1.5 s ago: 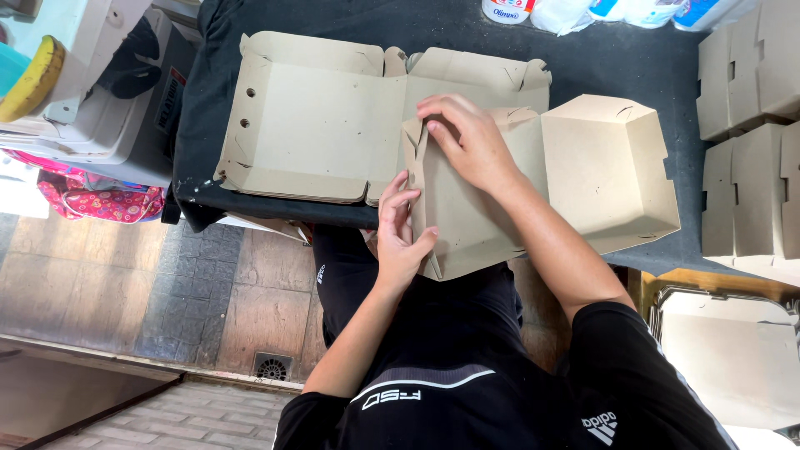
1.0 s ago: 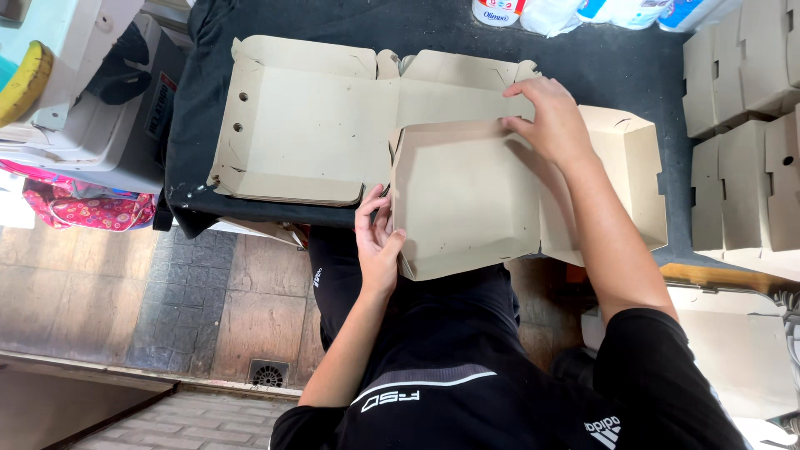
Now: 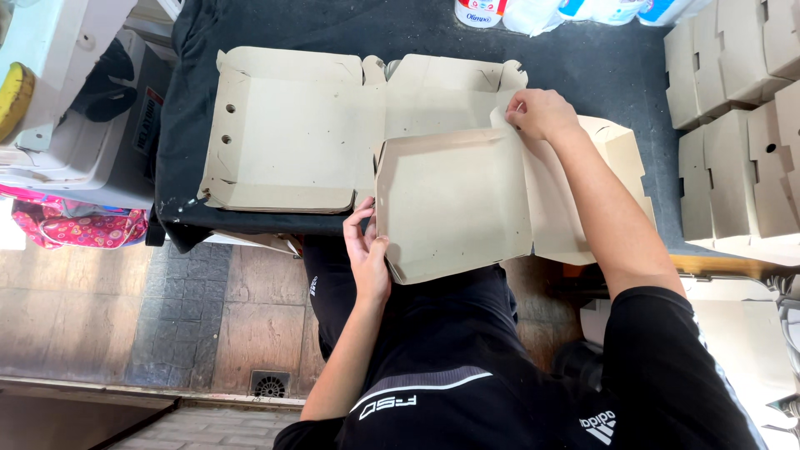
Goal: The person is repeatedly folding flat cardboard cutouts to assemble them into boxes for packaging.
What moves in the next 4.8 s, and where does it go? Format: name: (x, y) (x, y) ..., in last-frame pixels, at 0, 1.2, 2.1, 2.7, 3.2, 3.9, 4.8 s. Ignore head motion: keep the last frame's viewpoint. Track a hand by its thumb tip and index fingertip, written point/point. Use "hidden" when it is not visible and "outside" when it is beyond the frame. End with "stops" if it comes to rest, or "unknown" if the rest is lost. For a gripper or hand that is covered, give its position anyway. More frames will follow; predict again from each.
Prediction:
brown cardboard box: (520, 198) (519, 196) (521, 190) (510, 181) (470, 163) (466, 152) (476, 135)
left hand: (385, 238)/(369, 216) (402, 212)/(387, 200) (387, 212)/(375, 200) (363, 211)/(359, 199) (329, 218)/(323, 203) (354, 185)/(343, 157) (430, 154)/(466, 139)
right hand: (509, 119)/(511, 115) (499, 135)/(497, 135) (505, 119)/(503, 109) (572, 264)/(549, 261) (575, 197)/(568, 187) (551, 146)/(535, 130) (543, 212)/(534, 126)

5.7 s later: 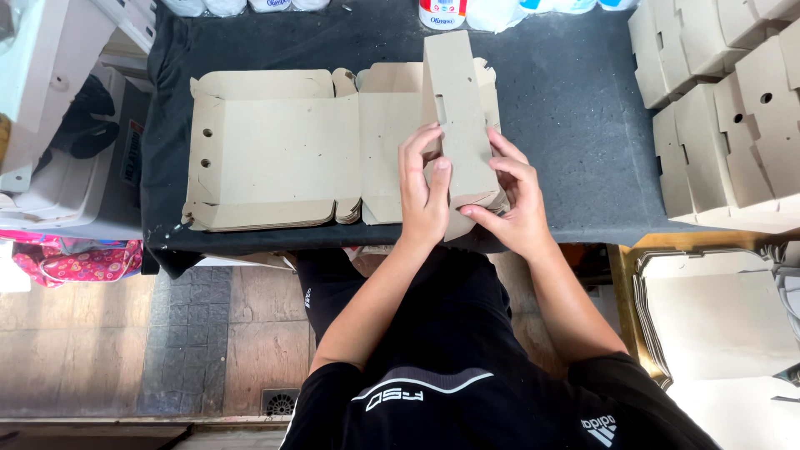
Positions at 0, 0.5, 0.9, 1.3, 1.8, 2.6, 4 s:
brown cardboard box: (460, 131) (538, 122) (532, 123) (575, 111) (598, 73) (603, 38) (585, 52)
left hand: (442, 157)/(438, 128) (492, 200)/(440, 138) (493, 165)/(459, 136) (552, 175)/(517, 124) (542, 134)/(539, 99) (543, 98)/(547, 66) (476, 223)/(478, 198)
right hand: (462, 207)/(494, 165) (476, 220)/(480, 189) (522, 192)/(532, 173) (561, 181)/(583, 160) (568, 144)/(586, 116) (559, 126)/(578, 96) (516, 156)/(520, 142)

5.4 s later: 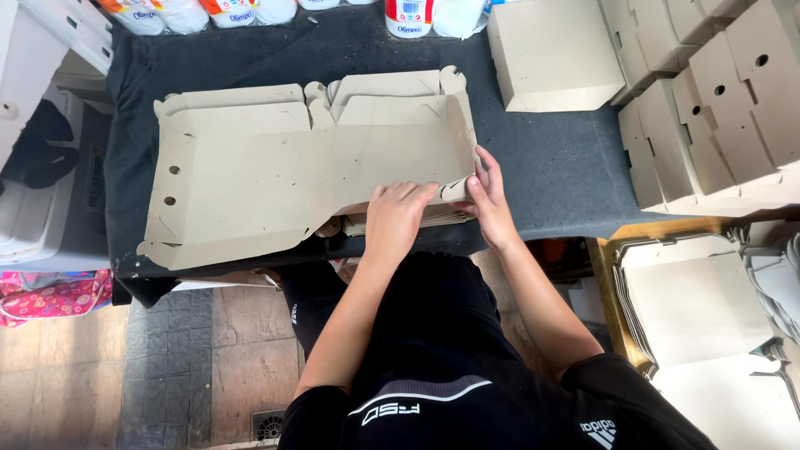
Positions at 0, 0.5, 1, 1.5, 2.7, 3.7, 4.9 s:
left hand: (428, 196)/(436, 190) (427, 196)/(439, 190) (430, 202)/(437, 197) (437, 203)/(432, 202) (430, 205)/(434, 202) (429, 256)/(430, 251) (428, 228)/(431, 223)
right hand: (470, 175)/(476, 148) (480, 175)/(485, 155) (446, 189)/(472, 158) (482, 181)/(482, 161) (459, 184)/(466, 163) (477, 128)/(469, 134) (478, 178)/(476, 156)

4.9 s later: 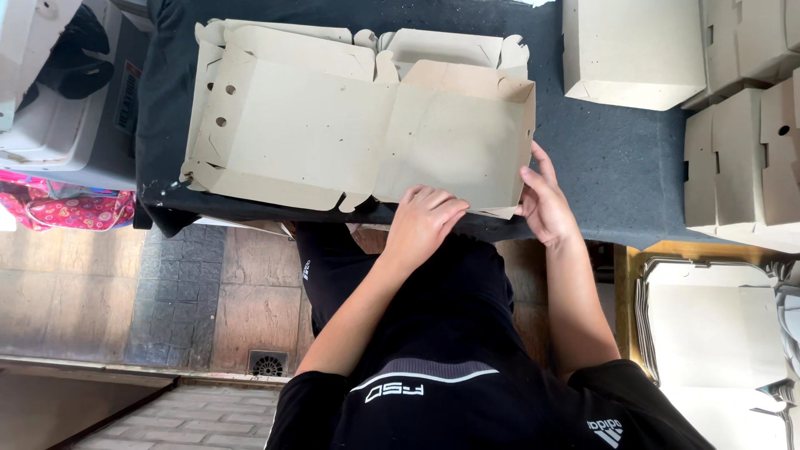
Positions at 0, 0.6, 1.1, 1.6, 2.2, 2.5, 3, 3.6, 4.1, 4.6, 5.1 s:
brown cardboard box cutout: (372, 132) (421, 124) (426, 123) (445, 136) (434, 135) (434, 131) (416, 131) (346, 154) (341, 161) (348, 155) (344, 161)
left hand: (463, 211)/(466, 207) (350, 210)/(350, 190) (348, 193)/(349, 189) (375, 199)/(377, 196) (398, 192)/(398, 194) (404, 191)/(401, 194) (323, 208)/(280, 196) (308, 244)/(278, 229) (330, 246)/(325, 238) (350, 259)/(360, 246) (367, 257)/(340, 228)
right hand: (525, 167)/(526, 143) (588, 147)/(578, 136) (550, 167)/(544, 160) (469, 182)/(464, 168) (442, 185)/(455, 162) (444, 182)/(455, 163) (446, 192)/(444, 178) (387, 207)/(380, 219) (380, 232)/(379, 246) (382, 224)/(372, 206) (377, 238)/(378, 216)

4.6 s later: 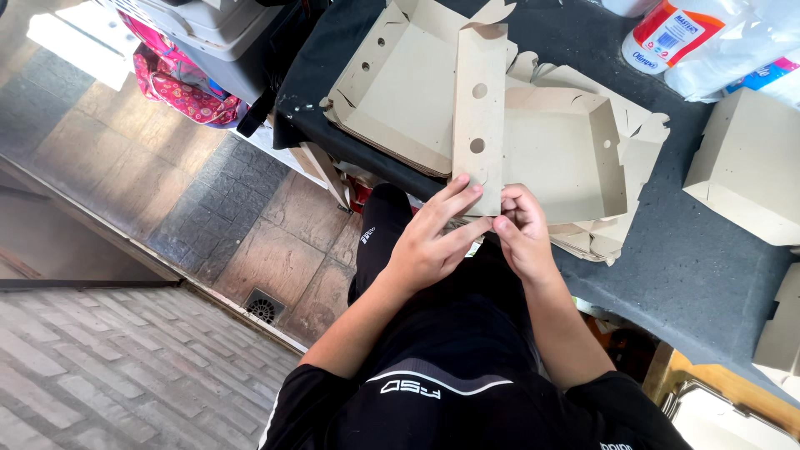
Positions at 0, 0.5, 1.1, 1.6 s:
left hand: (481, 228)/(497, 221) (494, 235)/(493, 197) (454, 211)/(489, 189) (452, 205)/(463, 170)
right hand: (497, 218)/(490, 200) (488, 228)/(499, 209) (484, 228)/(492, 214) (473, 231)/(485, 212)

